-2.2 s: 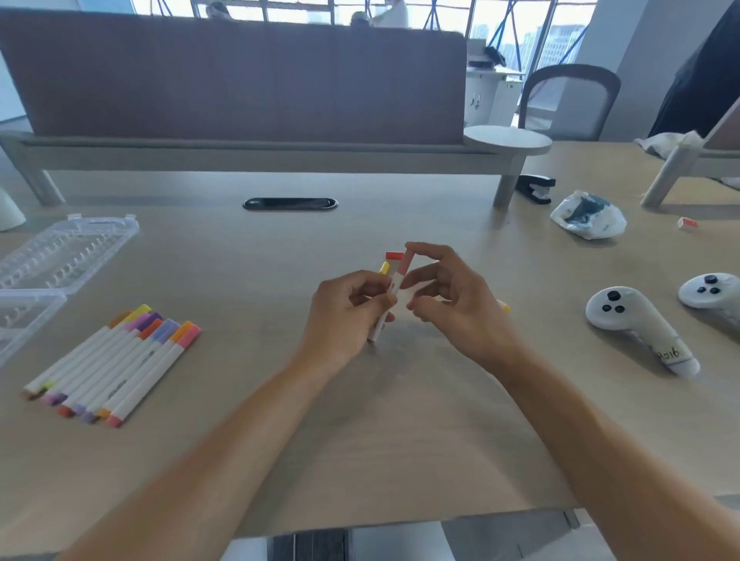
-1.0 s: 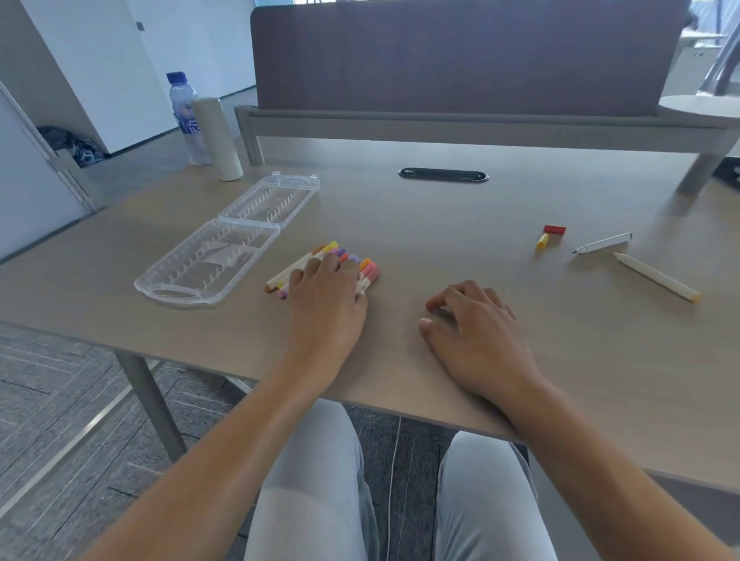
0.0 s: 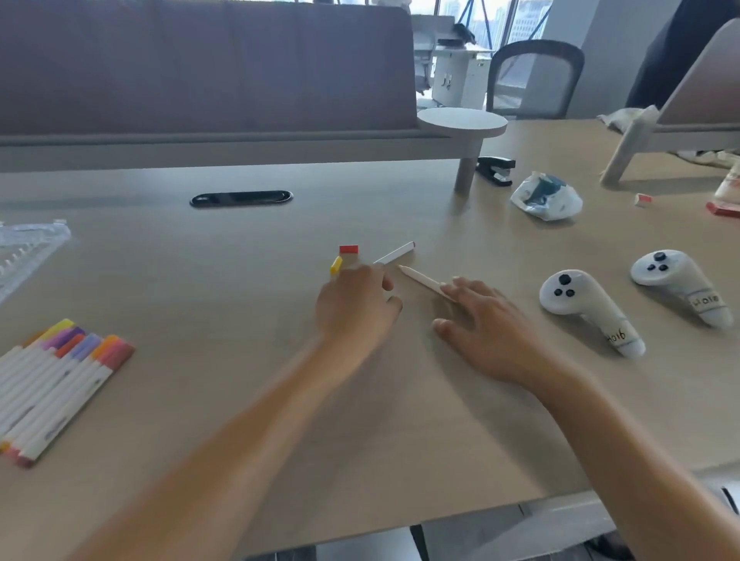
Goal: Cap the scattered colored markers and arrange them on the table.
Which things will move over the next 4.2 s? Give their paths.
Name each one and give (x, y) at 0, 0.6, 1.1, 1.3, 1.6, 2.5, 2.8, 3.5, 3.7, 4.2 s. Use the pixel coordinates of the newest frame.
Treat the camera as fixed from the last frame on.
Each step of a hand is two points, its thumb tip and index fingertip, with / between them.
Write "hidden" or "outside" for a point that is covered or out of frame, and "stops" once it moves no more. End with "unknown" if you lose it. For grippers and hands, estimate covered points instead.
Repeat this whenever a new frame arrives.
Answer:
white marker with yellow end: (431, 285) (403, 331) (368, 321) (301, 304) (263, 277) (295, 308) (296, 316) (288, 303) (264, 303) (95, 386)
yellow marker cap: (336, 265) (336, 265) (336, 265) (336, 265) (336, 265) (343, 239) (332, 258) (309, 258) (286, 262) (114, 359)
left hand: (391, 297)/(390, 285) (396, 302)/(390, 305) (364, 314)/(362, 317) (314, 279)/(313, 280) (272, 260)/(275, 264) (310, 291)/(309, 291) (313, 294)/(312, 294) (294, 282)/(297, 284) (275, 280)/(275, 282) (89, 380)/(87, 389)
right hand: (436, 319)/(443, 282) (450, 342)/(445, 325) (437, 349)/(438, 334) (391, 318)/(397, 303) (338, 280)/(345, 255) (337, 252)/(343, 234) (326, 274)/(334, 251) (321, 290)/(313, 249) (300, 299)/(307, 249) (204, 386)/(225, 349)

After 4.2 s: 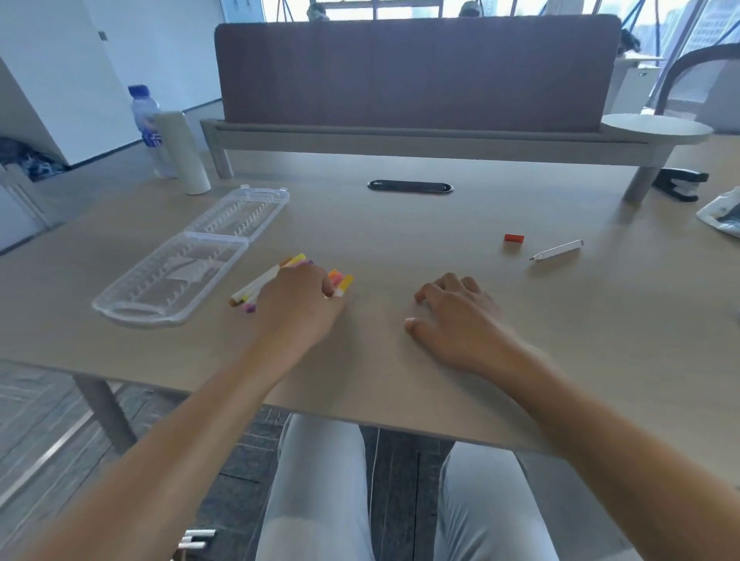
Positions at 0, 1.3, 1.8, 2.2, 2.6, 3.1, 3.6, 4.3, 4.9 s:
white marker with yellow end: (336, 297) (319, 311) stops
white marker with red end: (557, 250) (557, 250) (563, 255) (561, 268) (546, 271) (496, 256) (470, 244) (479, 291) (378, 310)
red marker cap: (513, 238) (513, 238) (513, 238) (513, 238) (513, 238) (513, 238) (512, 239) (507, 242) (399, 283)
left hand: (334, 292)/(330, 299) (538, 266)/(526, 250) (528, 255)/(532, 257) (524, 258)/(514, 267) (548, 267)/(542, 273) (501, 246)/(501, 246) (469, 237)/(470, 239) (481, 277)/(491, 273) (381, 307)/(386, 300)
right hand: (407, 316)/(417, 295) (574, 285)/(582, 264) (571, 271)/(568, 242) (595, 286)/(575, 272) (610, 297)/(596, 286) (549, 263)/(547, 252) (514, 243)/(509, 243) (526, 233)/(514, 222) (408, 277)/(398, 270)

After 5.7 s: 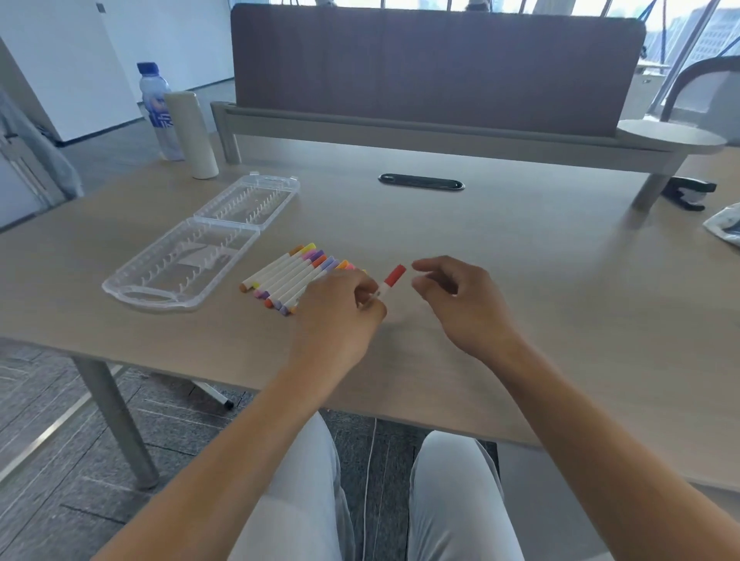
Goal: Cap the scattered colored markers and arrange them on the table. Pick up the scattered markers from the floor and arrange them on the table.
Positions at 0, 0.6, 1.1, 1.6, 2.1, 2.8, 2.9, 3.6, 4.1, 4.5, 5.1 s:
white marker with yellow end: (333, 303) (333, 303) (344, 297) (350, 298) (350, 298) (350, 298) (350, 298) hidden hidden hidden hidden
white marker with red end: (377, 295) (350, 303) (349, 299) (357, 300) (357, 300) (357, 300) (357, 300) hidden hidden hidden hidden
red marker cap: (395, 275) (371, 278) (364, 274) (368, 274) (368, 274) (368, 274) (368, 274) hidden hidden hidden hidden
bunch of markers with colorful caps: (291, 276) (319, 275) (312, 282) (311, 287) (311, 287) (311, 287) (311, 287) hidden hidden hidden hidden
bunch of uncapped white markers: hidden hidden hidden hidden hidden (172, 533) (172, 533) (172, 533) (172, 533) (172, 533) outside
left hand: (374, 298)/(376, 289) (315, 281)/(306, 259) (297, 286)/(282, 267) (289, 315)/(271, 289) (285, 315)/(272, 295) outside/(30, 531) outside outside outside outside outside
right hand: (418, 277)/(411, 265) (377, 325)/(376, 297) (330, 331)/(342, 286) (342, 354)/(357, 308) (339, 352)/(357, 312) (209, 559)/(219, 478) outside/(170, 535) outside outside outside outside

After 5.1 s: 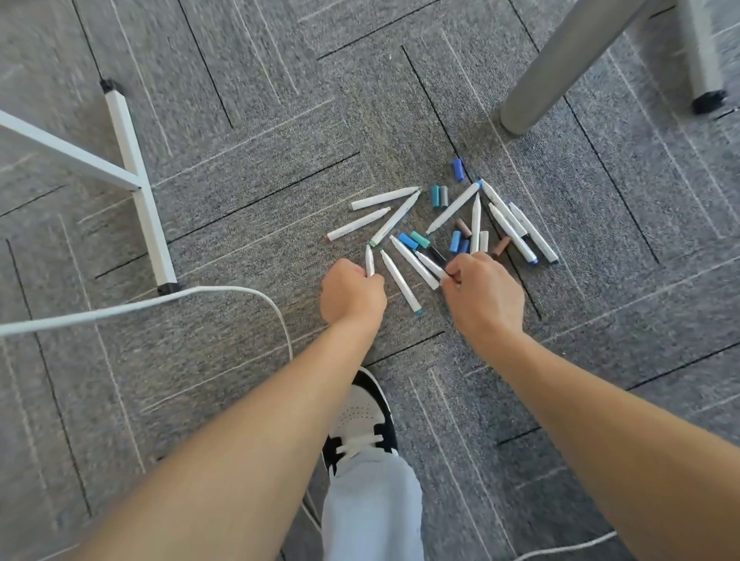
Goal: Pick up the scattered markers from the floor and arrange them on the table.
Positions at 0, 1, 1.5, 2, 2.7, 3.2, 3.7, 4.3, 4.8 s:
bunch of uncapped white markers: (370, 264) (389, 268) (363, 253) (363, 238) (398, 208) (399, 202) (365, 220) (369, 222) (395, 222)
bunch of uncapped white markers: (435, 268) (452, 260) (423, 255) (440, 241) (470, 209) (461, 208) (443, 212) (459, 208) (498, 224)
left hand: (373, 277)/(369, 288) (410, 275)/(394, 282) (379, 262)/(371, 268) (378, 246)/(378, 245) (401, 207)/(390, 210) (408, 202)/(400, 213) (380, 218)/(378, 228) (378, 223)/(367, 212) (408, 222)/(396, 229)
right hand: (448, 275)/(451, 269) (457, 274)/(455, 260) (410, 269)/(434, 271) (429, 253)/(445, 262) (467, 210)/(468, 221) (452, 214)/(461, 205) (451, 208)/(450, 197) (445, 208)/(464, 219) (479, 232)/(488, 230)

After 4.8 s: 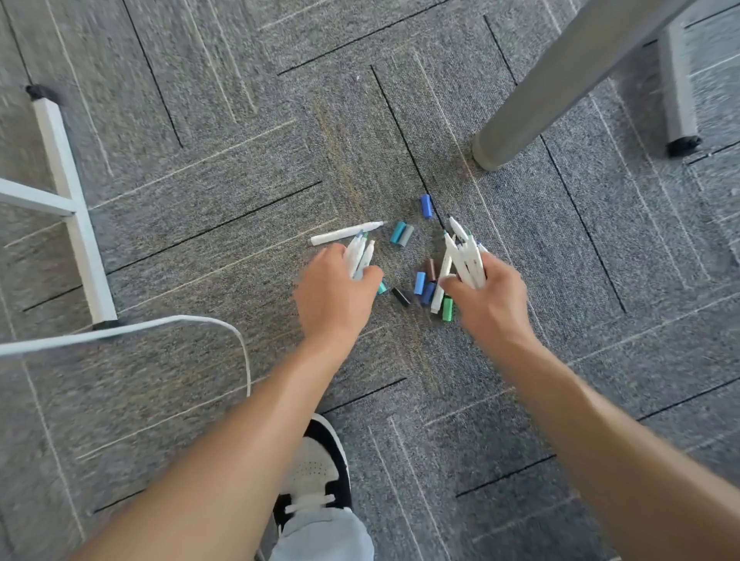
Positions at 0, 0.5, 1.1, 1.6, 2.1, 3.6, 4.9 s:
bunch of uncapped white markers: (358, 259) (355, 247) (357, 225) (437, 247) (462, 247) (419, 270) hidden
bunch of uncapped white markers: (467, 264) (464, 250) (466, 247) (541, 258) (518, 260) (518, 239) hidden
left hand: (370, 265)/(357, 272) (366, 255)/(361, 254) (364, 231)/(349, 234) (462, 260)/(452, 264) (473, 263)/(462, 265) (460, 261)/(446, 259) unknown
right hand: (445, 278)/(454, 276) (448, 254)/(459, 265) (442, 258)/(452, 272) (510, 270)/(523, 277) (500, 273)/(517, 270) (495, 245)/(504, 259) unknown

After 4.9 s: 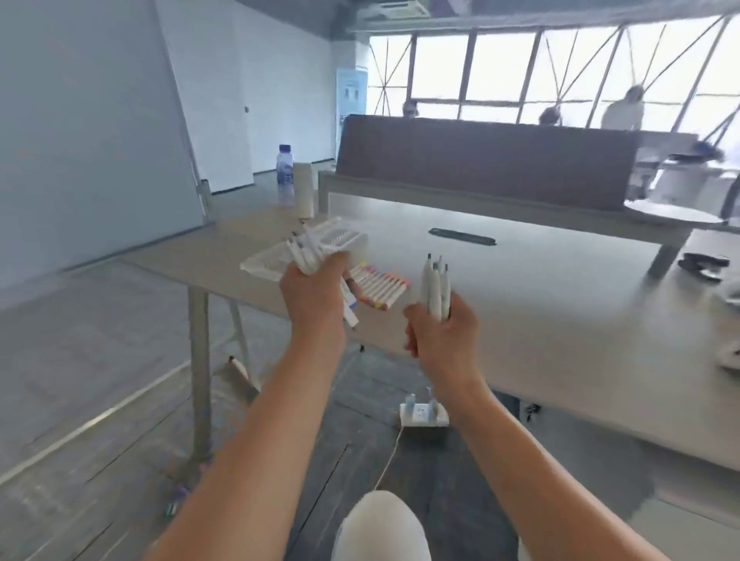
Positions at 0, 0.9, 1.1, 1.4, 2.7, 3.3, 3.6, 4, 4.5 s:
bunch of uncapped white markers: (321, 274) (479, 301) (478, 299) (464, 311) (481, 314) (483, 314) stops
bunch of uncapped white markers: (436, 298) (560, 316) (558, 315) (543, 327) (528, 327) stops
left hand: (348, 260)/(339, 267) (502, 301)/(486, 304) (503, 306)/(490, 309) (483, 320)/(470, 312) (478, 338)/(488, 307) (491, 339)/(500, 311) (494, 331)/(500, 310) (497, 329)/(512, 311) (499, 338)/(511, 317)
right hand: (413, 312)/(417, 316) (541, 302)/(547, 311) (532, 314)/(539, 321) (520, 325)/(530, 329) (540, 362)/(537, 329) (529, 359)/(528, 326) (515, 345)/(520, 317) (518, 340)/(525, 315) (520, 348)/(531, 324)

